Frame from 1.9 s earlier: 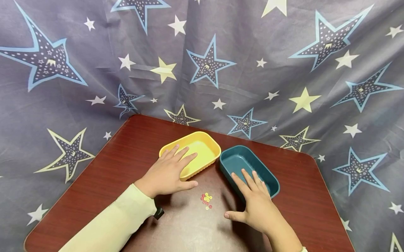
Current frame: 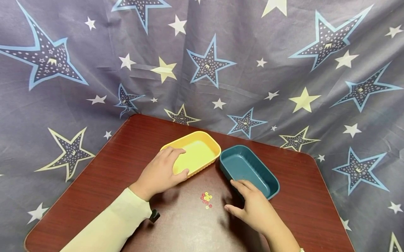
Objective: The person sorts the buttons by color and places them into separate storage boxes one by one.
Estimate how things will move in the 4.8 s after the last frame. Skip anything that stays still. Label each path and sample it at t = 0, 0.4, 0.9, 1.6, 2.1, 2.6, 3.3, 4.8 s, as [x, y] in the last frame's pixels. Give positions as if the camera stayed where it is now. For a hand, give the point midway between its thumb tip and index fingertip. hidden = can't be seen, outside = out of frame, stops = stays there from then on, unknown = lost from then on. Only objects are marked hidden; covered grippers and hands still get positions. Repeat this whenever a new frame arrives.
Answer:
left hand: [183, 161] [180, 163] [177, 166] [174, 168] [171, 168] [168, 169] [164, 171] [164, 171]
right hand: [223, 192] [223, 194] [222, 196] [219, 197] [217, 199] [213, 200] [210, 201] [207, 201]

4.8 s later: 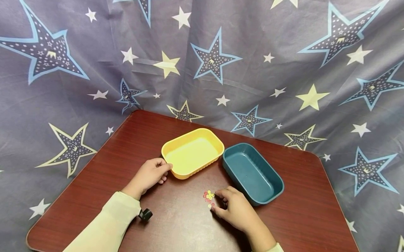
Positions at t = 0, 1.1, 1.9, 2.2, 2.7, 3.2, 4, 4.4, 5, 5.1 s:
small yellow button: [213, 195] [213, 195] [213, 195] [213, 196] [216, 193] [218, 191] [218, 191] [217, 190] [221, 173] [221, 171]
right hand: [210, 200] [208, 195] [210, 196] [211, 197] [213, 194] [214, 191] [214, 191] [214, 189] [218, 173] [218, 171]

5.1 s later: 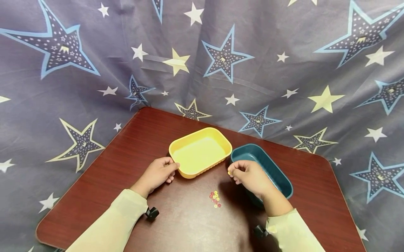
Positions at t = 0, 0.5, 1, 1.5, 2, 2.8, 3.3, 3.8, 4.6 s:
small yellow button: [230, 172] [227, 158] [222, 146] [220, 143] hidden hidden hidden hidden hidden
right hand: [226, 171] [222, 157] [218, 148] [216, 144] [217, 143] [227, 141] [225, 156] [221, 172] [217, 200]

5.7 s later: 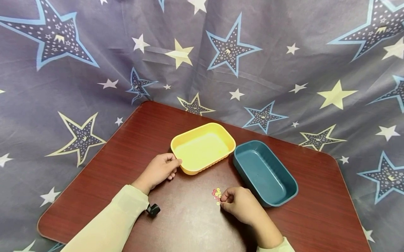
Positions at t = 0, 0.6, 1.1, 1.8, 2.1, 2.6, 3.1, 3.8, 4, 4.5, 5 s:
small red button: hidden [221, 203] [220, 202] [219, 203] [219, 202] [220, 200] [223, 197] [228, 192] [230, 192] [233, 189] [240, 185]
right hand: [218, 203] [218, 204] [219, 206] [217, 205] [217, 204] [218, 201] [221, 199] [226, 193] [227, 192] [230, 188] [237, 183]

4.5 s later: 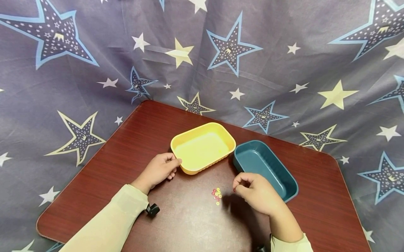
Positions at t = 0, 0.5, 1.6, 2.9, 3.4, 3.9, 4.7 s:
small red button: [234, 189] [240, 185] [254, 166] [253, 156] [253, 157] [251, 163] [251, 163]
right hand: [230, 188] [237, 183] [250, 165] [249, 157] stops

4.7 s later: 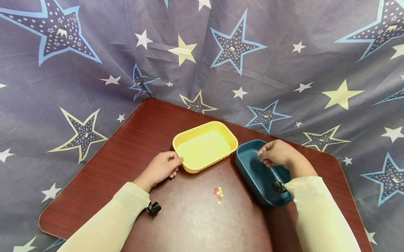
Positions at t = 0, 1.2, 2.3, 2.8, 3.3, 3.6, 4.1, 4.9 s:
right hand: [254, 157] [244, 163] [222, 191] [218, 200] [216, 202] [216, 202] [215, 202] [218, 205]

